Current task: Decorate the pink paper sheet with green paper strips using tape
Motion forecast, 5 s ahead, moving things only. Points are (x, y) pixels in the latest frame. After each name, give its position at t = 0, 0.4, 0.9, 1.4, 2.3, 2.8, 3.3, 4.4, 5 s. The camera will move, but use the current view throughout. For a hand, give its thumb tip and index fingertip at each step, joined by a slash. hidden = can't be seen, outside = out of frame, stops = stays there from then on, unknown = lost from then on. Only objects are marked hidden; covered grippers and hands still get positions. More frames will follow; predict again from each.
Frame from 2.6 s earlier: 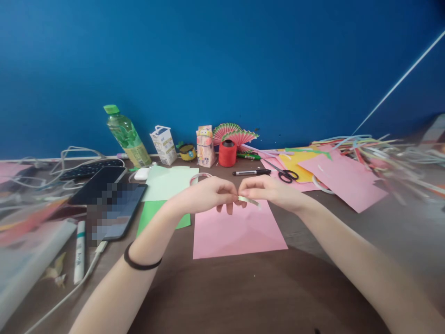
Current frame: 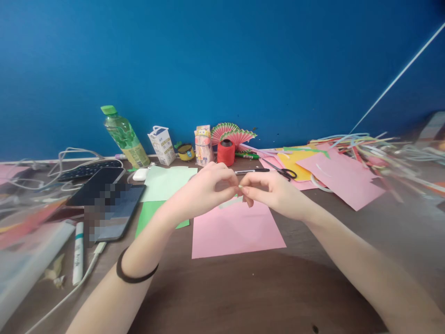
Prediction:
light green paper strip: (236, 199) (239, 198) (237, 200) (239, 198) (248, 178) (255, 181) (259, 181) (236, 201) (232, 202)
white tape backing piece: hidden hidden hidden hidden (222, 174) (212, 179) (243, 187) stops
left hand: (236, 188)/(233, 195) (233, 189)/(233, 196) (232, 189)/(233, 196) (231, 191)/(232, 196) (209, 176)/(210, 180) (213, 181)/(213, 184) (236, 166)/(240, 169) (202, 203)/(199, 208) (201, 203)/(198, 208)
right hand: (241, 190)/(244, 198) (243, 191)/(244, 199) (244, 193)/(243, 200) (243, 193)/(243, 201) (254, 182)/(255, 190) (262, 183)/(263, 190) (264, 184)/(264, 193) (255, 199)/(253, 202) (254, 213)/(257, 213)

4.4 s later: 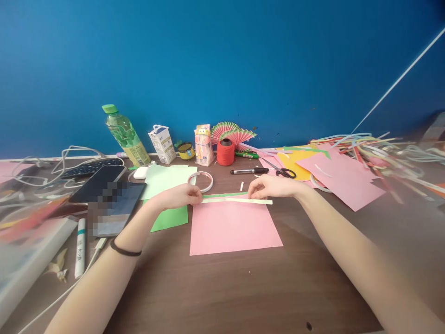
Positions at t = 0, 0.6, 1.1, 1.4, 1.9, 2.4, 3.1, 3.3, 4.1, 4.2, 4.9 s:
right hand: (253, 199)/(251, 201) (252, 212)/(255, 212) (254, 196)/(258, 195) stops

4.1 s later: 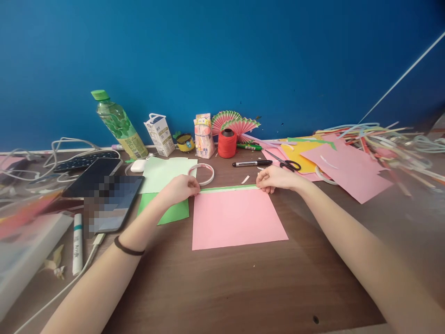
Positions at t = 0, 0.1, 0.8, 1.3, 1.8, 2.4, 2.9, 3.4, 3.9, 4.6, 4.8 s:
light green paper strip: (229, 190) (229, 189) (229, 191) (229, 191) (228, 191) (228, 190) (228, 190) (232, 189) (240, 187) (236, 171) (235, 173)
left hand: (199, 191)/(199, 194) (198, 191)/(199, 195) (196, 192)/(197, 192) (195, 192)/(198, 192) (195, 191)/(197, 193) (194, 190)/(196, 194) (194, 191)/(196, 195) (197, 193)/(198, 194) (225, 204)/(228, 190) (215, 187)/(216, 190) (209, 188)/(210, 191)
right hand: (260, 188)/(260, 188) (260, 188)/(259, 188) (260, 188)/(260, 188) (259, 189)/(260, 188) (260, 188)/(259, 188) (259, 188)/(259, 188) (259, 189)/(259, 188) (258, 185)/(257, 183) (249, 172)/(248, 170) (258, 161)/(258, 157) (259, 161)/(259, 158)

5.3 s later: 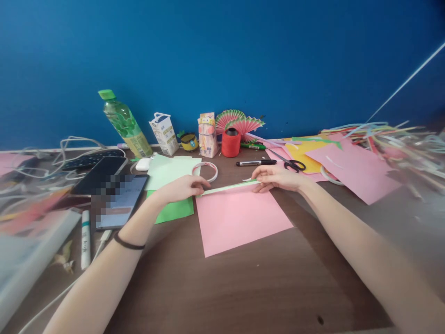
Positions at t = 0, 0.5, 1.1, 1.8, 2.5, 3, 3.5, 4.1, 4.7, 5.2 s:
left hand: (204, 191)/(209, 190) (202, 194)/(201, 197) (200, 199)/(201, 202) (201, 200)/(202, 201) (199, 199)/(198, 202) (199, 202)/(201, 203) stops

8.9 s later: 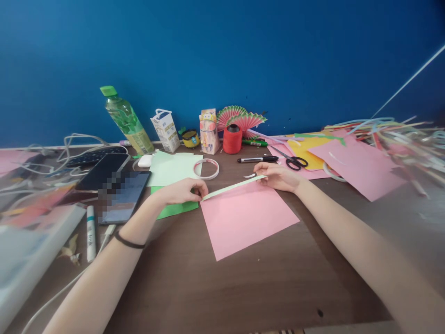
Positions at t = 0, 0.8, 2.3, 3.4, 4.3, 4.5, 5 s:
left hand: (202, 201)/(204, 200) (202, 200)/(207, 194) (202, 200)/(208, 193) (199, 200)/(212, 193) stops
right hand: (261, 176)/(256, 171) (259, 174)/(258, 171) (262, 180)/(259, 177) (262, 179)/(258, 177) (261, 178)/(263, 176) (260, 178)/(264, 177) (266, 177)/(270, 176)

